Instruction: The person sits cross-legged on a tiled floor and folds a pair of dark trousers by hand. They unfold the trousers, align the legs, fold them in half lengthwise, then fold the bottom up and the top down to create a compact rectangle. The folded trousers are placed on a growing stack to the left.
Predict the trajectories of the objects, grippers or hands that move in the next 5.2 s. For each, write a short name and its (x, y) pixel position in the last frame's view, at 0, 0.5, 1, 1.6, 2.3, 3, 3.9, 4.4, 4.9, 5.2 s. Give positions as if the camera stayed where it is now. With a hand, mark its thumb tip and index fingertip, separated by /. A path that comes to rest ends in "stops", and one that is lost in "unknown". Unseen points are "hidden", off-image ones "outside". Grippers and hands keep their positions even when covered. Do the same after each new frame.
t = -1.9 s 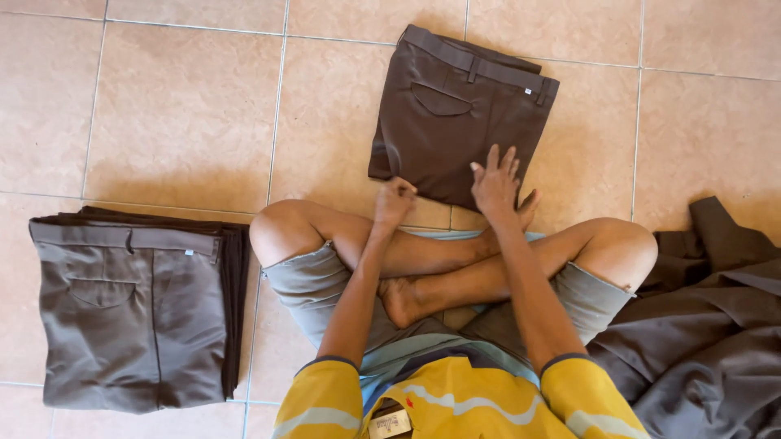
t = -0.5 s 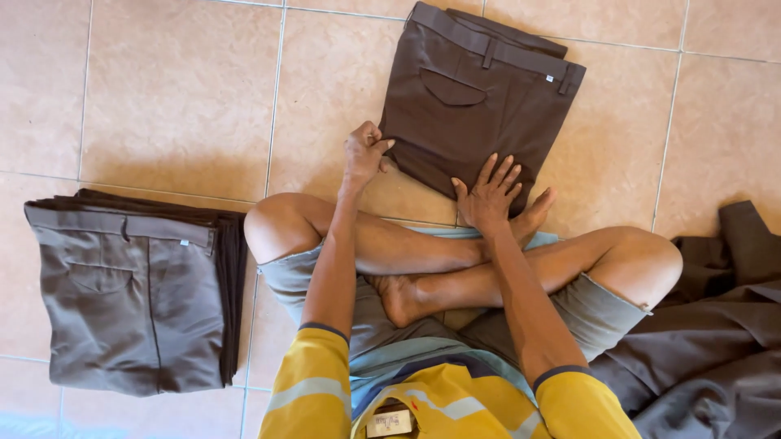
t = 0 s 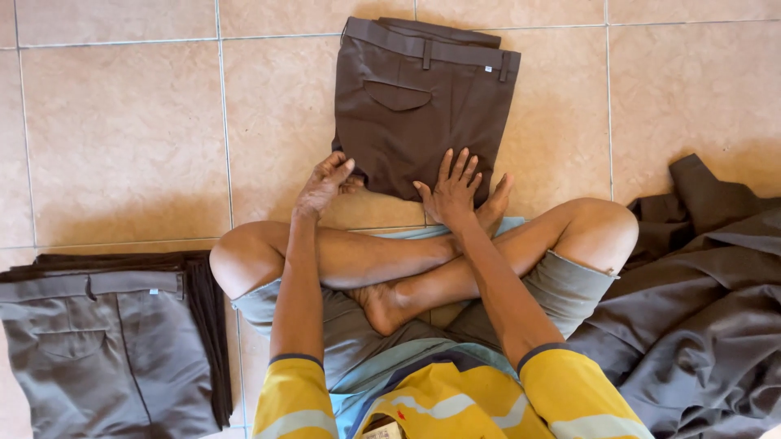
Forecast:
folded dark brown trousers: (422, 110) (417, 113) (419, 111) (401, 111) (372, 119) (366, 117) (398, 131) (398, 132) (396, 128) (387, 123)
left hand: (356, 168)/(353, 166) (348, 183)/(342, 178) (340, 188)/(335, 185) (306, 164)/(292, 174) (344, 157)/(298, 137) (347, 151)/(294, 144) (313, 86)/(306, 77) (287, 73)/(281, 59) (352, 109)/(314, 81) (381, 154)/(352, 120)
right hand: (414, 184)/(451, 151) (410, 201)/(447, 152) (413, 206)/(448, 152) (410, 183)/(426, 164) (429, 154)/(461, 124) (443, 120)/(455, 110) (422, 153)/(454, 126) (425, 151)/(457, 125) (426, 154)/(456, 127) (445, 151)/(467, 129)

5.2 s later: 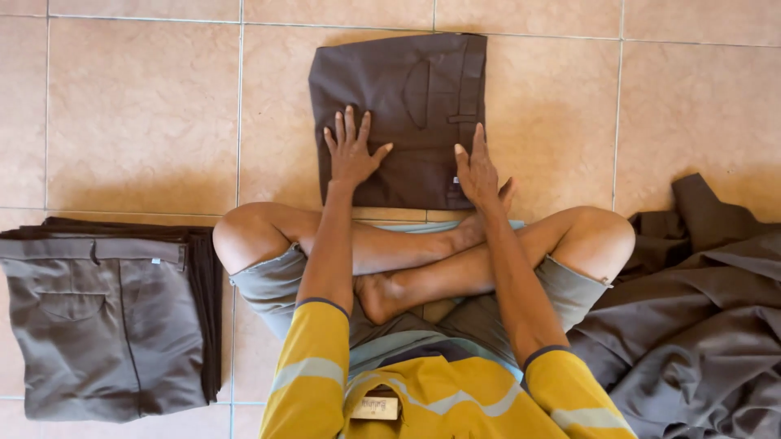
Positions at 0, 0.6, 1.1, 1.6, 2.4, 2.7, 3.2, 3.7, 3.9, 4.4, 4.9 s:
folded dark brown trousers: (400, 119) (399, 115) (403, 126) (403, 121) (402, 120) (403, 123) (240, 204) outside (69, 353) (66, 340) (71, 340)
left hand: (392, 149)/(367, 114) (391, 160)/(352, 126) (373, 151)/(341, 128) (350, 150)/(318, 145) (347, 151)/(322, 150) (344, 151)/(324, 145) (198, 243)/(194, 238) outside (123, 400)/(132, 415) (139, 373)/(101, 398) (144, 375)/(107, 405)
right hand: (455, 151)/(479, 131) (471, 144)/(485, 140) (455, 148)/(482, 131) (451, 150)/(483, 146) (450, 145)/(480, 144) (456, 135)/(475, 129) (332, 149)/(334, 139) (21, 276)/(9, 245) (135, 271)/(108, 249) (160, 261)/(125, 256) (158, 264)/(130, 248)

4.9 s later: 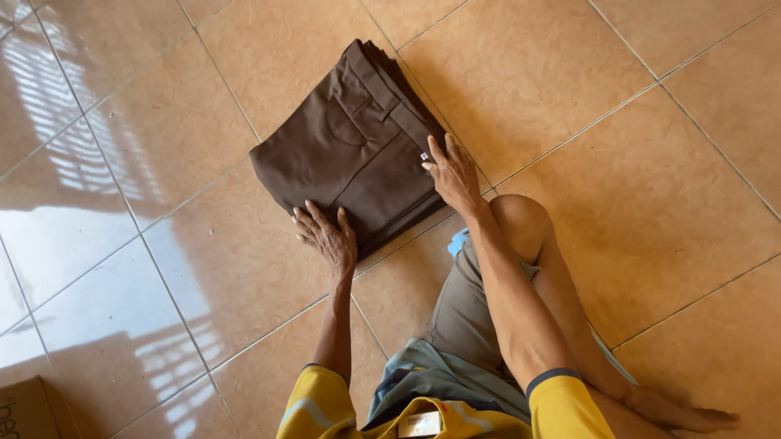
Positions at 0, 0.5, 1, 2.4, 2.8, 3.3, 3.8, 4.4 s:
folded dark brown trousers: (351, 149) (413, 197) stops
loose dark brown trousers: hidden hidden outside outside outside outside (732, 349) (748, 302)
left hand: (341, 210)/(308, 201) (524, 253)/(513, 214) outside outside outside outside (644, 327)/(642, 261) (638, 184)/(683, 159)
right hand: (432, 161)/(433, 134) (683, 317)/(769, 319) outside outside outside outside (708, 433)/outside (653, 368)/(711, 349)

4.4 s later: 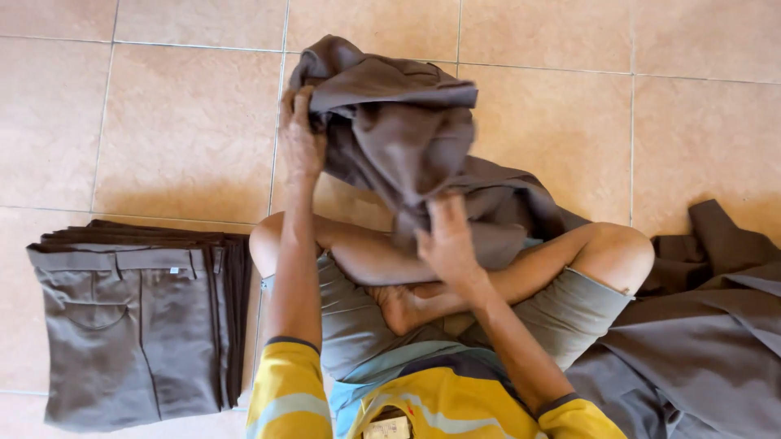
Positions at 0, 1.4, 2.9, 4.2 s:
loose dark brown trousers: (412, 146) (393, 199) (432, 167) (416, 188)
left hand: (315, 131)/(310, 95) (377, 198)/(385, 180) (471, 167)/(461, 158) (352, 149)/(337, 156)
right hand: (429, 234)/(429, 193) (462, 189)/(500, 162) (445, 187)/(468, 172) (493, 187)/(490, 181)

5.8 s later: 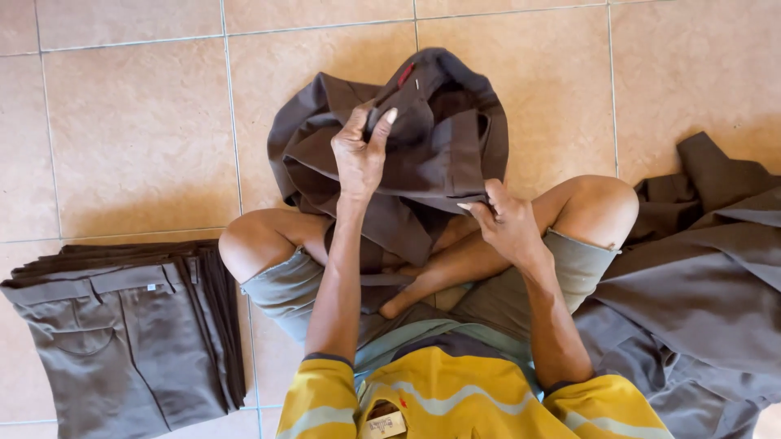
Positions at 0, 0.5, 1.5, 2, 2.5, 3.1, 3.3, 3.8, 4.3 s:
loose dark brown trousers: (390, 152) (376, 167) (352, 124) (386, 112) (387, 114) (399, 113) (389, 104) (405, 108) (414, 100)
left hand: (395, 114)/(390, 110) (427, 154)/(433, 131) (211, 157)/(206, 161) (209, 167)/(210, 175) (197, 169)/(193, 179) (195, 173)/(194, 183) (195, 171)/(191, 181) (229, 153)/(182, 179) (352, 129)/(363, 106)
right hand: (477, 204)/(479, 199) (437, 150)/(435, 145) (456, 155)/(470, 102) (483, 147)/(488, 125) (459, 152)/(470, 153) (445, 149)/(444, 150) (457, 132)/(447, 129) (448, 143)/(442, 141) (451, 131)/(452, 117)

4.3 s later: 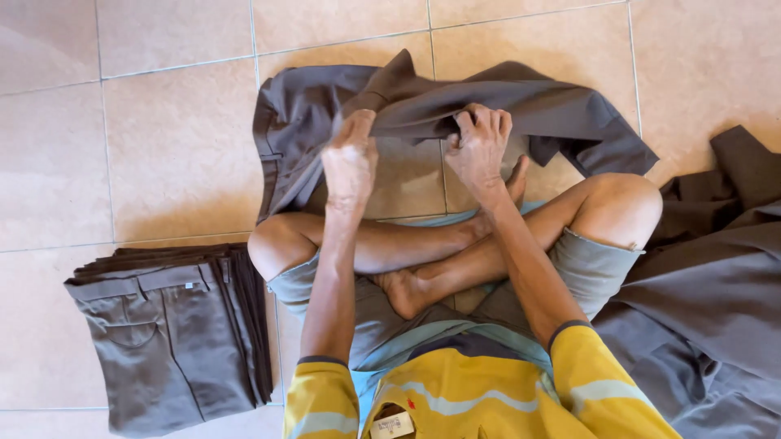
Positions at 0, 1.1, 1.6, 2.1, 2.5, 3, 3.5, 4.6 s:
loose dark brown trousers: (421, 107) (358, 136) (369, 137) (372, 132) (378, 141) (360, 136) (369, 136) (383, 108)
left hand: (362, 136)/(371, 115) (245, 178)/(244, 161) (240, 175)/(240, 163) (236, 180)/(238, 164) (231, 177)/(234, 165) (233, 180)/(230, 163) (241, 176)/(241, 160) (344, 175)/(338, 149)
right hand: (460, 135)/(460, 121) (433, 178)/(432, 172) (522, 151)/(523, 134) (499, 106)/(496, 104) (467, 198)/(472, 163) (514, 124)/(508, 114) (562, 114)/(544, 104) (503, 141)/(508, 134)

